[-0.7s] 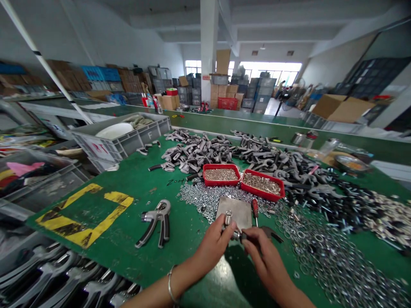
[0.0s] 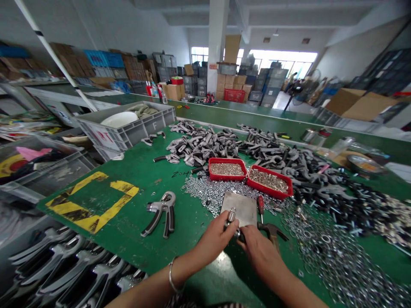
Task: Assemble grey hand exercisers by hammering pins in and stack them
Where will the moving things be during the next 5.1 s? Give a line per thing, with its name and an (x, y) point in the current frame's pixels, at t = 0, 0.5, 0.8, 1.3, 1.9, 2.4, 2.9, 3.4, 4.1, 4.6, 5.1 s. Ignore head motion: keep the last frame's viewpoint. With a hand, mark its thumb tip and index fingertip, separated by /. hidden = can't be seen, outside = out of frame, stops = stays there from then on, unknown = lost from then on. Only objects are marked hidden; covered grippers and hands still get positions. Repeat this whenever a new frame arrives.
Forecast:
grey hand exerciser (short handle with spring): (232, 225) (228, 232) (231, 238) (235, 234) (242, 249) (245, 241) (241, 210) (235, 211) (235, 210) (236, 214) (235, 214)
wooden-handled claw hammer: (274, 240) (274, 240) (274, 240) (274, 240) (274, 240) (274, 240) (292, 252) (286, 252) (288, 243) (287, 230) (261, 212)
black adjusting screw: (241, 236) (239, 238) (239, 249) (247, 241) (243, 253) (248, 251) (242, 234) (238, 221) (237, 219) (235, 221) hidden
left hand: (237, 221)/(236, 225) (231, 222)/(232, 227) (236, 234)/(234, 237) (235, 224)/(238, 227) (247, 242)/(248, 245) (247, 236)/(247, 241) (248, 212)/(245, 208) unknown
right hand: (238, 242)/(237, 236) (236, 247)/(236, 241) (242, 240)/(232, 269) (239, 250)/(241, 245) (249, 246)/(240, 260) (257, 255)/(249, 264) (274, 273)/(268, 271) (279, 269)/(276, 251) (281, 246)/(278, 257) (280, 240)/(274, 243) (266, 221)/(265, 229)

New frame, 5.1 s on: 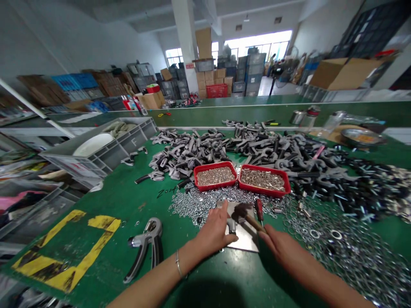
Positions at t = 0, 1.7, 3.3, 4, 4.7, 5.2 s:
grey hand exerciser (short handle with spring): (231, 226) hidden (246, 283) (229, 236) stops
wooden-handled claw hammer: (256, 225) (276, 239) stops
grey hooked exerciser handle: hidden (231, 165) (242, 275) (220, 230) stops
left hand: (236, 238)/(230, 201) (236, 163)/(236, 161) outside/(238, 280) (249, 190)/(243, 186) unknown

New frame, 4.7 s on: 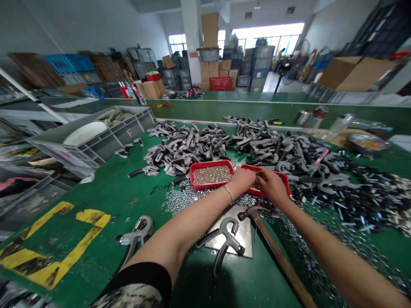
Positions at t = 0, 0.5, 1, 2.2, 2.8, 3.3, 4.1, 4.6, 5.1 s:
grey hand exerciser (short handle with spring): (223, 240) (223, 240) (228, 243) (231, 241) (230, 236) (231, 234) (230, 238) (233, 237) (230, 233)
wooden-handled claw hammer: (273, 248) (273, 248) (273, 248) (266, 231) (308, 279) (301, 271) stops
red-handled screwdriver: (255, 211) (255, 211) (255, 211) (255, 211) (255, 211) (266, 209) (237, 212) (253, 204) (259, 214)
grey hooked exerciser handle: (213, 234) (213, 234) (223, 229) (223, 232) (242, 240) (241, 241) (240, 245) (240, 243) (239, 238)
right hand: (260, 177)/(258, 177) (263, 222)/(262, 221) (242, 220)/(244, 226) (263, 239)/(264, 239) (272, 229)/(275, 236) (257, 209)/(256, 212) (231, 217)/(233, 218) (250, 207)/(250, 211) (223, 176)/(225, 178)

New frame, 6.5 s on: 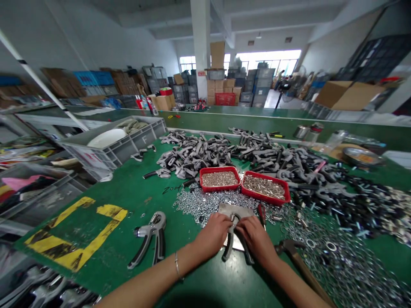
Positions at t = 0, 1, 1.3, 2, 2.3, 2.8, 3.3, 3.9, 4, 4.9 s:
wooden-handled claw hammer: (303, 270) (303, 267) (298, 248) (258, 235) (277, 241) (273, 246) (268, 231) (251, 220) (256, 224) (294, 256)
grey hooked exerciser handle: (245, 241) (245, 237) (245, 237) (244, 241) (244, 238) (245, 240) (246, 240) (243, 241) (244, 240) (232, 238)
left hand: (228, 227)/(234, 224) (218, 181)/(216, 176) unknown
right hand: (239, 227)/(238, 229) (305, 281)/(309, 275) (291, 259)/(291, 259) (255, 233)/(258, 250) (275, 238)/(270, 254) (273, 243)/(266, 257) (268, 234)/(265, 241) (250, 223)/(252, 230) (251, 227)/(251, 234) (241, 264)/(237, 257)

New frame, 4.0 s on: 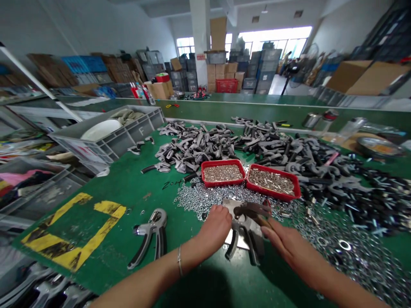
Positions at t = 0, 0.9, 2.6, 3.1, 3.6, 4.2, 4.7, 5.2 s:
grey hand exerciser (short handle with spring): (241, 234) (241, 238) (168, 293) (139, 253) (121, 229) stops
grey hand exerciser: (150, 234) (150, 234) (150, 234) (139, 236) (125, 238) stops
wooden-handled claw hammer: (263, 222) (299, 250) stops
grey hooked exerciser handle: (250, 240) (242, 242) (171, 304) (143, 257) (128, 231) stops
metal coil spring: hidden hidden hidden hidden hidden hidden (325, 214) (252, 211)
left hand: (228, 221)/(229, 223) (191, 241)/(193, 231) (173, 270)/(175, 261) unknown
right hand: (259, 228)/(259, 234) (250, 273)/(244, 261) unknown

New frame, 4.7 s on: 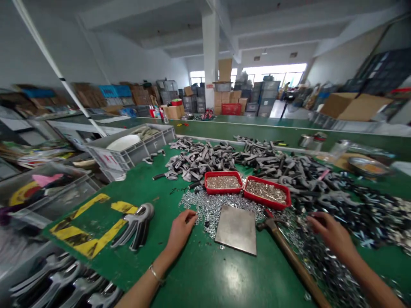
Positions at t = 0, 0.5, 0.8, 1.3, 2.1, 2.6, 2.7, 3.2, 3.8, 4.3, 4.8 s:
metal coil spring: (310, 220) (245, 214) (243, 210) (242, 217) (242, 232) (245, 246) (245, 242) (244, 245) (245, 263) (246, 264) (233, 244)
short grey exerciser handle: hidden hidden hidden hidden hidden (191, 175) (192, 188) (222, 251) (227, 275) (231, 264) (228, 261)
left hand: (198, 216)/(198, 218) (219, 229)/(220, 228) (229, 227)/(229, 226) (234, 220)/(233, 220) (208, 209)/(210, 208) (194, 184)/(194, 178) (196, 196)/(196, 186) (231, 248)/(228, 237) (241, 286)/(241, 274) (251, 286)/(238, 264) (232, 248)/(232, 257)
right hand: (304, 216)/(307, 220) (246, 205)/(252, 210) (246, 206)/(248, 205) (246, 211)/(244, 212) (241, 233)/(240, 232) (243, 242)/(243, 245) (242, 240)/(243, 243) (244, 242)/(245, 243) (240, 268)/(240, 269) (242, 264)/(243, 267) (281, 256)/(278, 258)

